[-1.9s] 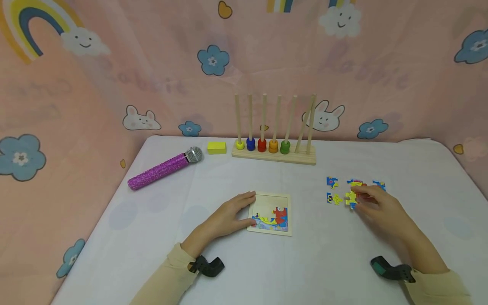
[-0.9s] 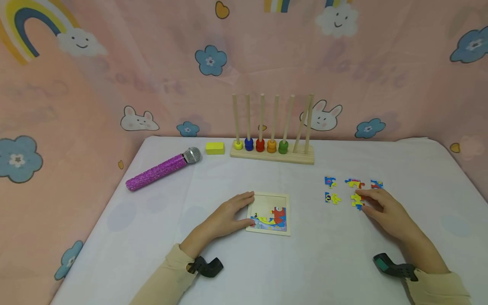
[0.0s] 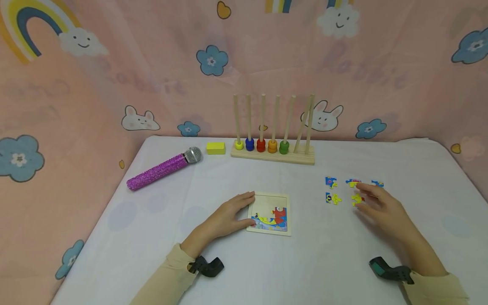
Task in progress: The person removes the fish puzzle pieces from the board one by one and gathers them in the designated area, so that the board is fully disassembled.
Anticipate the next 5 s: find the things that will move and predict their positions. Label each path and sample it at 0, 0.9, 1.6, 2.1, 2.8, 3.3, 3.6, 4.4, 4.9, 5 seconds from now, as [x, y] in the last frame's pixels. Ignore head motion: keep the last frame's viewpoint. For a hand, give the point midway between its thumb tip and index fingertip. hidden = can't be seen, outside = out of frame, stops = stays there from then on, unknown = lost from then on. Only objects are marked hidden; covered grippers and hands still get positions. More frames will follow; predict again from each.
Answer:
red fish-tail puzzle piece: [279, 213] [279, 213] [279, 213] [280, 213] [279, 213] [280, 212] [282, 209] [333, 201] [371, 201] [377, 201]
right hand: [360, 194] [308, 204] [284, 213] [284, 214] [285, 213] [286, 211] [288, 208] [337, 201] [376, 199] [381, 201]

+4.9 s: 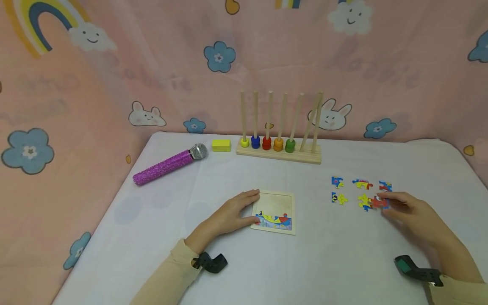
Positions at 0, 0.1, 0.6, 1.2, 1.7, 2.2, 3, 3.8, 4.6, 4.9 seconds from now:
right hand: [383, 201] [389, 202] [392, 205] [393, 198] [371, 198] [335, 204] [282, 210] [267, 217] stops

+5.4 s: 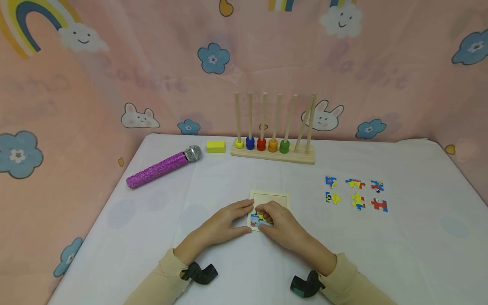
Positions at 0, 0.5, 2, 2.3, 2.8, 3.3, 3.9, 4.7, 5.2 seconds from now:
blue corner puzzle piece with yellow patch: [257, 219] [264, 215] [332, 215] stops
right hand: [264, 217] [271, 213] [338, 214] [338, 213] [336, 210] [315, 214] [280, 218] [273, 223] [273, 223]

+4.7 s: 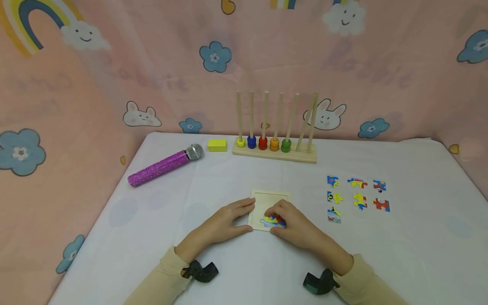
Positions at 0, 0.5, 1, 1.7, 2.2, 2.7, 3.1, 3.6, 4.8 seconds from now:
yellow and blue fish-belly puzzle piece: [270, 221] [270, 221] [270, 221] [278, 212] [321, 207] [359, 215] [364, 220] stops
right hand: [274, 223] [274, 222] [275, 221] [284, 211] [325, 207] [364, 216] [367, 219] [366, 218] [320, 218]

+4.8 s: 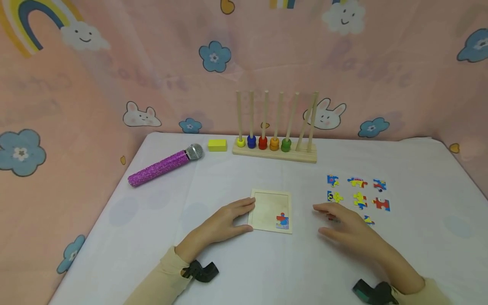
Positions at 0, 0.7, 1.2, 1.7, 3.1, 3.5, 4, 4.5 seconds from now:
red and blue corner puzzle piece: [282, 221] [282, 221] [282, 221] [282, 221] [286, 216] [311, 212] [366, 215] [389, 223]
right hand: [320, 217] [287, 217] [288, 220] [289, 220] [292, 215] [318, 210] [370, 212] [392, 221]

